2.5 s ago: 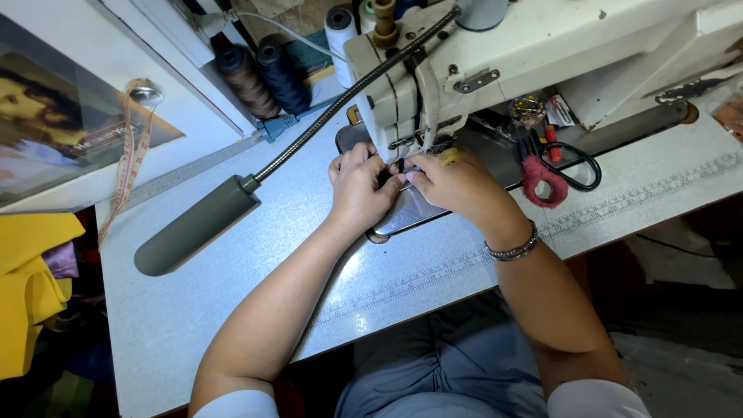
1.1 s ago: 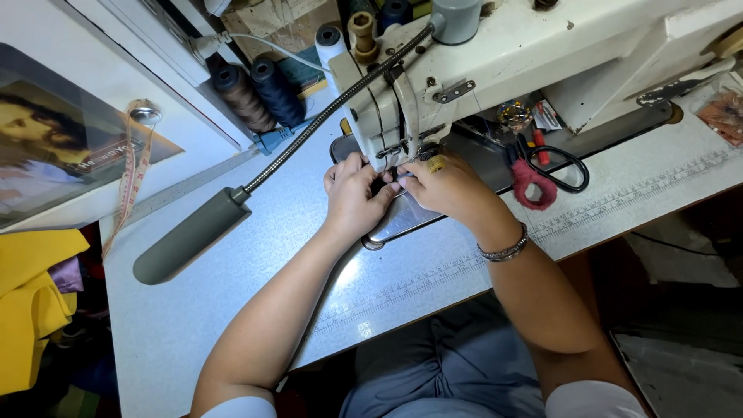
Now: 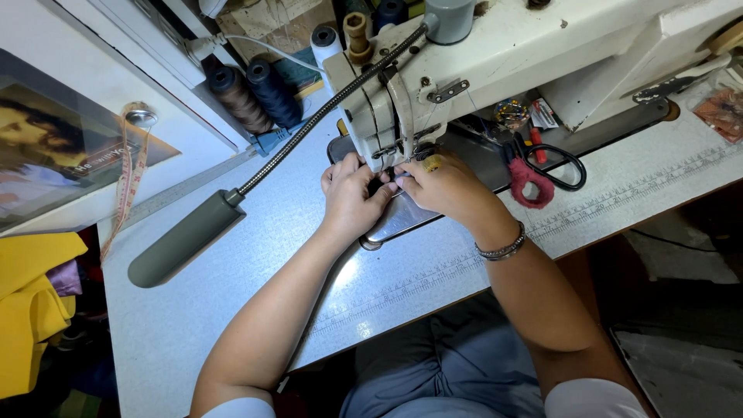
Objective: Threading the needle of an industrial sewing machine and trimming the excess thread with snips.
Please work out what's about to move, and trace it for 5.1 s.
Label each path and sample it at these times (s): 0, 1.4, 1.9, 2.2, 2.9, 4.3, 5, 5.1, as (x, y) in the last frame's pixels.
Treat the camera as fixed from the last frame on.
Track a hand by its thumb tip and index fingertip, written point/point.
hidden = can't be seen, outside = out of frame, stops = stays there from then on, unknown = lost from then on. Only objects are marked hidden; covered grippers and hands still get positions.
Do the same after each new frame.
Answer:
white sewing thread: (394, 179) (394, 179) (390, 172) (383, 173) (372, 167) (363, 168) (449, 250) (450, 259)
left hand: (394, 187)/(383, 183) (399, 188)/(383, 182) (379, 177)/(372, 182) (373, 173)/(371, 175) (355, 162)/(358, 160) (352, 192)/(357, 185) (442, 262)/(440, 259) (446, 269)/(441, 267)
right hand: (398, 180)/(400, 170) (400, 179)/(401, 170) (406, 169)/(412, 173) (398, 165)/(415, 165) (404, 174)/(407, 172) (418, 200)/(414, 204) (452, 268)/(447, 266) (454, 271)/(451, 271)

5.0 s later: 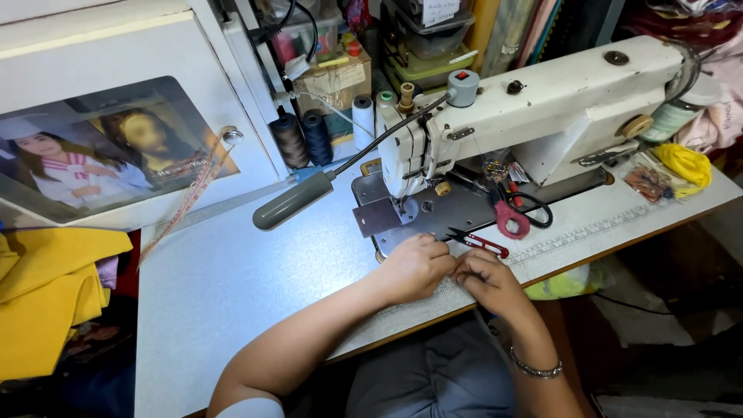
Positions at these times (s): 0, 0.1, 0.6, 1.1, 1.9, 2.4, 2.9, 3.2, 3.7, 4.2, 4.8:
white sewing thread: (455, 262) (456, 268) (464, 282) (475, 282) (452, 250) (454, 254) (412, 199) (407, 202) stops
left hand: (451, 268)/(449, 268) (455, 272)/(450, 272) (462, 278)/(461, 281) (465, 281)/(469, 281) (440, 234)/(455, 228) (451, 257)/(453, 256) (388, 207)/(388, 212) stops
right hand: (456, 280)/(452, 279) (458, 282)/(456, 283) (472, 289)/(470, 292) (486, 290)/(481, 286) (460, 258)/(457, 260) (457, 251)/(458, 256) (418, 206)/(421, 204) (412, 198)/(415, 176) (409, 212)/(411, 212) stops

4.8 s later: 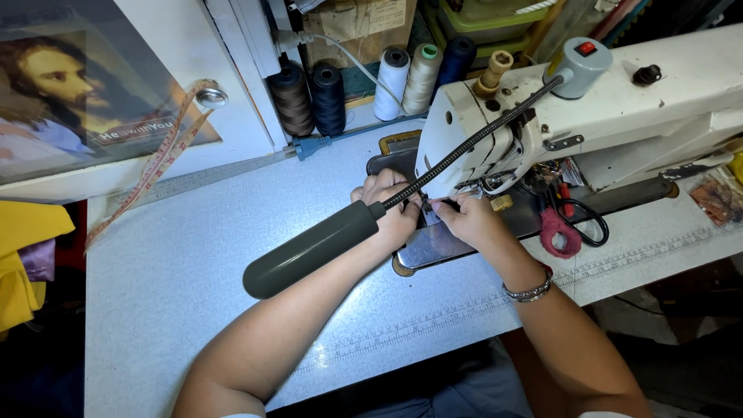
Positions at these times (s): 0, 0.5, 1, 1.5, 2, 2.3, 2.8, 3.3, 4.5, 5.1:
right hand: (435, 208)/(435, 206) (436, 206)/(435, 204) (435, 208)/(440, 210) (435, 207)/(441, 208) (436, 209)/(440, 208) (435, 206)/(441, 208) (435, 208)/(443, 208) (434, 207)/(442, 209) (433, 206)/(450, 219) (439, 201)/(451, 216)

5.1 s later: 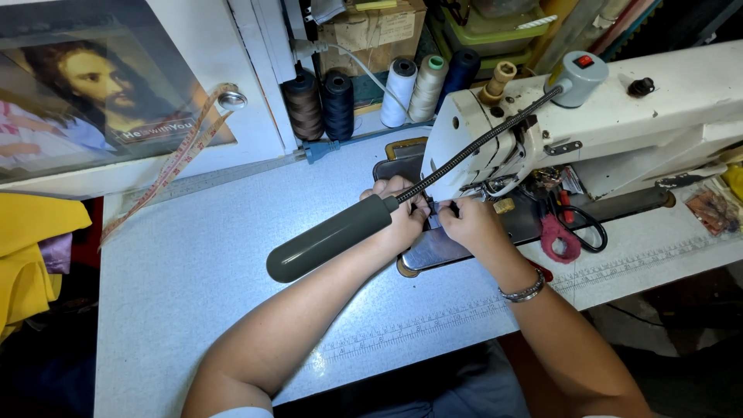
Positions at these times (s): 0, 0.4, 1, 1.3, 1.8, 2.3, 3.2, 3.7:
white sewing thread: (434, 206) (441, 206) (453, 207) (452, 204) (438, 208) (441, 229) (398, 199) (398, 200)
metal slide plate: hidden hidden hidden hidden hidden (406, 220) (406, 220) (384, 225)
left hand: (425, 209)/(418, 214) (421, 211)/(416, 216) (422, 203)/(421, 218) (423, 211)/(420, 221) (419, 217)/(415, 218) (442, 275)/(445, 257) (377, 221)/(378, 208) (361, 224)/(370, 204)
right hand: (444, 206)/(455, 222) (479, 192)/(483, 178) (493, 183)/(485, 190) (466, 197)/(474, 183) (460, 222)/(448, 218) (469, 250)/(446, 236) (446, 287)/(439, 263) (442, 306)/(444, 275)

